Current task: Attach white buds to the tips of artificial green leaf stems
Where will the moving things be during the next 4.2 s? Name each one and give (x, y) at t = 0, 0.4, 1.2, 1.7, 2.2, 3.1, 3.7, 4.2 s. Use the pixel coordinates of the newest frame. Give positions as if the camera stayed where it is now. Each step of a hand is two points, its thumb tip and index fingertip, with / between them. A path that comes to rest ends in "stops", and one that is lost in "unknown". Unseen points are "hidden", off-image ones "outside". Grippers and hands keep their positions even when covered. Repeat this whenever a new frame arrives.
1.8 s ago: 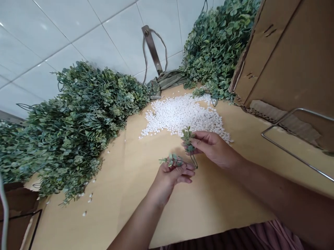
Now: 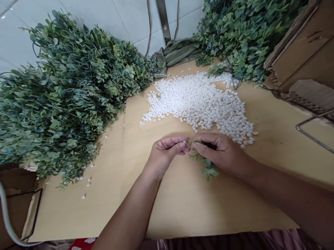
green leaf sprig: (205, 160) (203, 160) (202, 160) (202, 159) (202, 160) (201, 151) (200, 150) (202, 145)
left hand: (189, 144)/(188, 140) (192, 144)/(188, 141) (190, 142)/(187, 140) (191, 143)/(188, 140) (192, 143)/(189, 142) (196, 147)/(191, 145) (193, 141)/(188, 138) (182, 120)/(185, 120)
right hand: (194, 145)/(199, 156) (193, 145)/(196, 156) (193, 145)/(198, 156) (193, 145)/(196, 156) (192, 145)/(194, 156) (193, 142)/(197, 147) (195, 145)/(197, 149) (198, 140)/(200, 144)

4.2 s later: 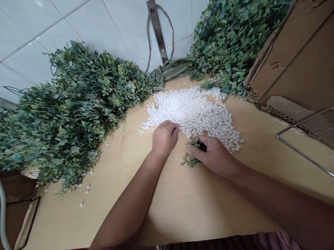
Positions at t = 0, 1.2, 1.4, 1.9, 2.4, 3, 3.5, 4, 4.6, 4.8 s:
green leaf sprig: (194, 152) (193, 153) (194, 152) (193, 152) (194, 152) (194, 152) (193, 154) (195, 152) (197, 146) (195, 143)
small white bud: hidden hidden (178, 143) (182, 143) (184, 144) (186, 144) (187, 145) (188, 146) hidden hidden
left hand: (177, 129)/(180, 129) (181, 139)/(179, 138) (184, 140)/(184, 143) (187, 145)/(186, 142) (187, 145)/(186, 143) (189, 146)/(187, 145) (191, 147)/(187, 146) (193, 147)/(188, 147) (195, 157)/(191, 151) (190, 149)/(188, 147)
right hand: (190, 147)/(192, 151) (187, 149)/(190, 153) (188, 148)/(189, 152) (190, 147)/(191, 151) (191, 147)/(195, 153) (191, 148)/(196, 154) (191, 149)/(195, 155) (192, 148)/(194, 155) (192, 141)/(195, 145) (189, 149)/(190, 145)

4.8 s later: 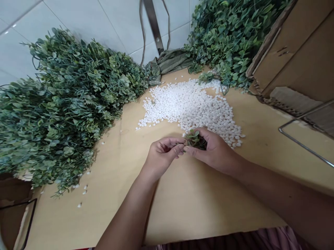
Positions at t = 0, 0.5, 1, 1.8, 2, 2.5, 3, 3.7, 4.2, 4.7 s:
green leaf sprig: (194, 140) (198, 139) (200, 135) (198, 139) stops
left hand: (189, 146)/(186, 143) (182, 135)/(180, 129) (178, 128)/(180, 128) (185, 146)/(180, 145) (185, 145)/(180, 144) (188, 147)/(182, 144) stops
right hand: (187, 146)/(189, 141) (190, 144)/(191, 147) (190, 141)/(192, 144) (188, 146)/(189, 147) (188, 146)/(190, 149) stops

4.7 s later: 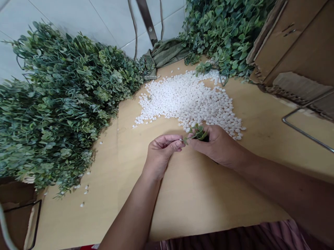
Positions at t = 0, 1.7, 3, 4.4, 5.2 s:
green leaf sprig: hidden hidden (134, 155) (216, 102) (186, 151)
green leaf sprig: hidden hidden (88, 122) (150, 166) (131, 159)
small green leaf sprig: hidden hidden (137, 102) (146, 95) (146, 95)
left hand: (186, 142)/(180, 139) (171, 127)/(169, 130) (51, 111)/(49, 101) (133, 173)/(132, 172) (141, 147)/(142, 137)

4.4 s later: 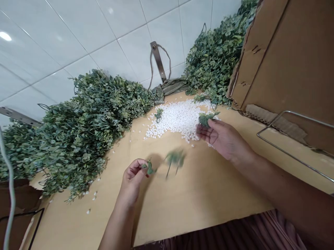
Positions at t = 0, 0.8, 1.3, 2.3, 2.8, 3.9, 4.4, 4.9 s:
green leaf sprig: (207, 120) (189, 153) (188, 149) (189, 148) (196, 149) (195, 165) stops
green leaf sprig: (162, 164) (147, 161) stops
left hand: (150, 168)/(147, 168) (157, 148)/(158, 142) (186, 149)/(184, 148) (193, 152)/(185, 151) (181, 142)/(181, 139) (192, 154)/(188, 152) (193, 155)/(188, 154) (194, 155)/(188, 155)
right hand: (206, 120)/(206, 121) (196, 157)/(189, 152) (185, 153)/(188, 150) (189, 149)/(191, 142) (197, 142)/(193, 145) (190, 154)/(198, 164) (191, 155)/(201, 165) (191, 156)/(202, 165)

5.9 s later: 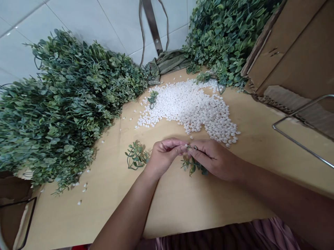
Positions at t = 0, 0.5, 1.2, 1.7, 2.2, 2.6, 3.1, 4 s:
right hand: (188, 149)/(195, 162) (189, 150)/(199, 162) (189, 148)/(195, 160) (189, 146)/(196, 157) (191, 148)/(195, 160) (190, 147)/(197, 158) (191, 147)/(199, 158) (190, 148)/(201, 158)

